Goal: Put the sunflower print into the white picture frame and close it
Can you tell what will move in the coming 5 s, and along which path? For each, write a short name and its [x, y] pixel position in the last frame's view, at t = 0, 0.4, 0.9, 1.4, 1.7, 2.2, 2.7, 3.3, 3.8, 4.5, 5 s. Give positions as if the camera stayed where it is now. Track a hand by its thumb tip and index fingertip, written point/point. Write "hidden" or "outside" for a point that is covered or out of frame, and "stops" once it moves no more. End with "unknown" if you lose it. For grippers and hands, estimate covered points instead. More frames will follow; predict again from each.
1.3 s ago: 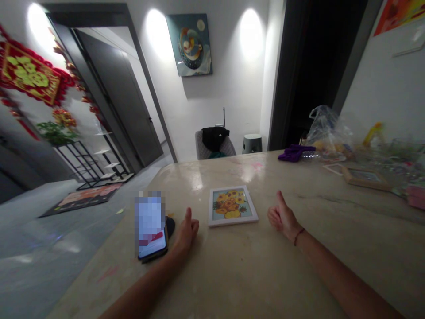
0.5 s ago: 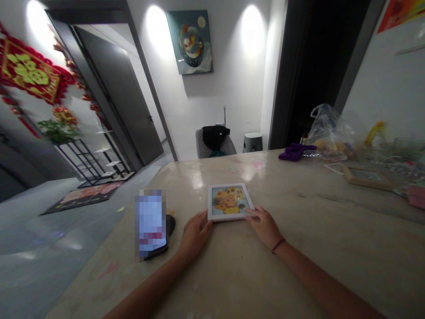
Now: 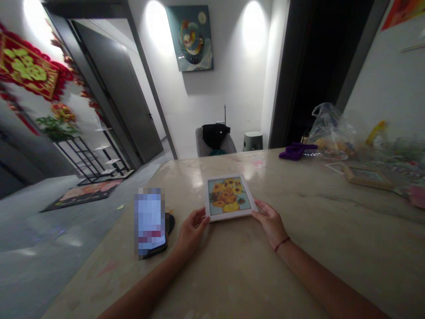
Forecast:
white picture frame: [228, 197] [229, 191] [223, 199] [223, 201] [225, 205] [226, 206] [218, 188] [227, 202] [239, 214] [242, 216] [243, 216]
sunflower print: [228, 196] [228, 191] [223, 198] [223, 200] [225, 204] [226, 205] hidden hidden hidden hidden hidden
brown backing board with stand: hidden hidden hidden hidden hidden hidden [222, 188] [227, 202] [239, 214] [242, 216] [243, 216]
left hand: [209, 217]/[207, 209] [207, 217]/[203, 203] [206, 216]/[207, 215] [208, 215]/[209, 215] [207, 216]/[202, 203] [213, 225]/[226, 213] [215, 207]/[216, 204] [223, 211]/[227, 208] [213, 205]/[224, 210] [219, 209]/[227, 214] [219, 208]/[227, 212]
right hand: [251, 211]/[255, 201] [250, 215]/[251, 207] [249, 218]/[250, 210] [248, 217]/[249, 209] [247, 216]/[249, 211] [248, 222]/[248, 213] [258, 205]/[253, 209] [248, 214]/[255, 218] [264, 206]/[267, 202] [266, 203]/[264, 196] [266, 203]/[264, 195]

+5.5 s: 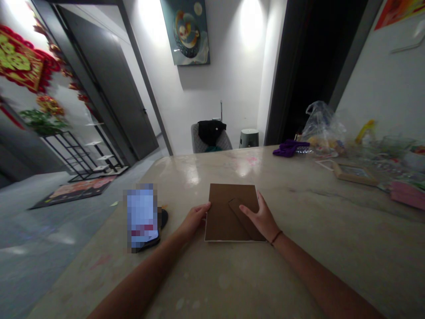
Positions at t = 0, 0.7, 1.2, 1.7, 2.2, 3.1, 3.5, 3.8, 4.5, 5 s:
white picture frame: [234, 212] [234, 214] [233, 214] [234, 213] [236, 211] [235, 209] [235, 208] [235, 208] [249, 204] [262, 200]
sunflower print: hidden hidden hidden hidden hidden hidden hidden hidden [254, 203] [262, 199]
brown backing board with stand: [234, 212] [234, 213] [233, 214] [234, 212] [237, 210] [235, 208] [234, 207] [233, 207] [226, 205] [224, 206]
left hand: [211, 203]/[219, 209] [213, 207]/[217, 212] [214, 209]/[216, 215] [214, 208]/[217, 209] [219, 217]/[214, 200] [217, 208]/[211, 210] [212, 203]/[209, 206] [211, 202]/[212, 199] [210, 203]/[210, 201] [208, 203]/[209, 201]
right hand: [244, 207]/[253, 189] [240, 212]/[241, 204] [239, 211]/[239, 203] [241, 211]/[241, 202] [242, 208]/[243, 200] [254, 197]/[255, 190] [255, 201]/[253, 196] [254, 206]/[253, 200] [264, 201]/[262, 196] [275, 198]/[274, 193]

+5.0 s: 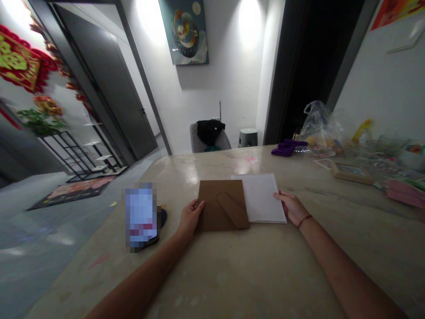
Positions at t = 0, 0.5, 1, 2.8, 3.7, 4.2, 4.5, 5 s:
white picture frame: [260, 198] [260, 200] [263, 204] [228, 217] stops
sunflower print: [260, 198] [260, 200] [263, 203] [229, 217] [228, 213] stops
brown backing board with stand: [222, 205] [213, 203] [211, 206] [276, 190] [273, 194] stops
left hand: [206, 202]/[207, 200] [197, 200]/[200, 199] [194, 204]/[192, 196] [204, 212]/[210, 202] [204, 210]/[202, 199] [205, 210]/[205, 202] stops
right hand: [272, 196]/[271, 192] [276, 197]/[273, 196] [278, 197]/[277, 196] [298, 191]/[295, 185] [247, 207]/[244, 204] unknown

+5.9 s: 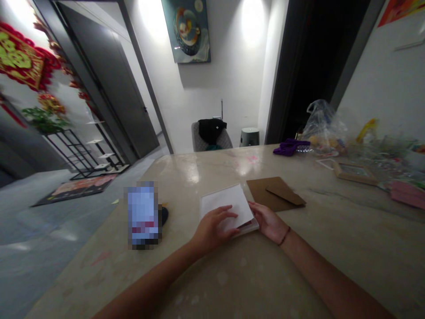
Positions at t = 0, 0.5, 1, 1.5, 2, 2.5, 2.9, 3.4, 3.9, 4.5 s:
sunflower print: [226, 209] [224, 210] [219, 209] [209, 190] [233, 204] [239, 195] [233, 195] [233, 192] [232, 190] [251, 193]
left hand: [237, 231]/[237, 217] [229, 215]/[231, 219] [221, 207]/[222, 211] [200, 190]/[202, 191] [221, 220]/[230, 215] [223, 211]/[218, 192] [217, 200]/[217, 207] [219, 202]/[220, 202] [222, 208]/[222, 212] [232, 225]/[236, 209]
right hand: [246, 206]/[243, 204] [245, 207]/[244, 207] [246, 212]/[245, 204] [247, 208]/[244, 202] [256, 195]/[244, 202] [254, 200]/[251, 194] [256, 196]/[258, 185] [237, 217]/[227, 210] [232, 220]/[233, 200] [242, 209]/[235, 203]

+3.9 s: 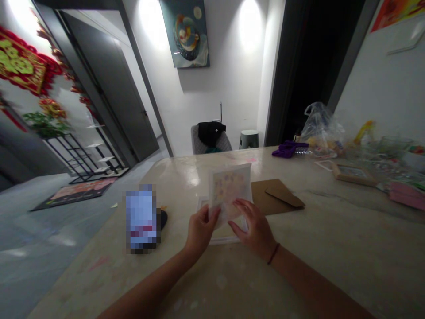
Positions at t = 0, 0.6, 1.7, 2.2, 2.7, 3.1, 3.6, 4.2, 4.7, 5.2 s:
sunflower print: [230, 192] [250, 195] [223, 202] [217, 219] [219, 219] [226, 219] [224, 221] [224, 221] [227, 216] [228, 215]
brown backing board with stand: [273, 196] [273, 196] [273, 196] [273, 196] [273, 196] [273, 196] [273, 196] [273, 196] [273, 196] [273, 187]
left hand: [221, 211]/[221, 215] [231, 228]/[235, 212] [205, 202]/[200, 207] [195, 226]/[191, 231] [199, 227]/[197, 219] [203, 231]/[206, 219] [202, 233]/[205, 224] [206, 235]/[206, 222] [211, 246]/[208, 216] [211, 244]/[210, 221]
right hand: [231, 223]/[232, 203] [241, 212]/[234, 206] [244, 205]/[244, 204] [236, 214]/[236, 218] [240, 215]/[237, 207] [246, 211]/[241, 204] [246, 213]/[237, 208] [247, 215]/[236, 208] [259, 201]/[257, 194] [280, 192]/[277, 187]

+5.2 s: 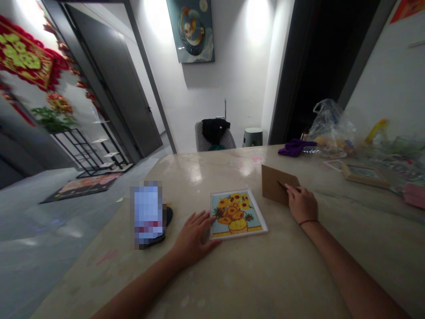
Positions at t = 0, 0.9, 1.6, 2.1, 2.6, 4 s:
brown backing board with stand: [281, 186] [237, 213] stops
left hand: [219, 242]/[216, 219] [224, 241]/[217, 226] [222, 238]/[218, 219] [222, 240]/[219, 219] [222, 237]/[217, 219] [229, 236]/[224, 214]
right hand: [289, 191]/[285, 186] [244, 215]/[239, 209] [248, 211]/[243, 206] [247, 213]/[242, 207] stops

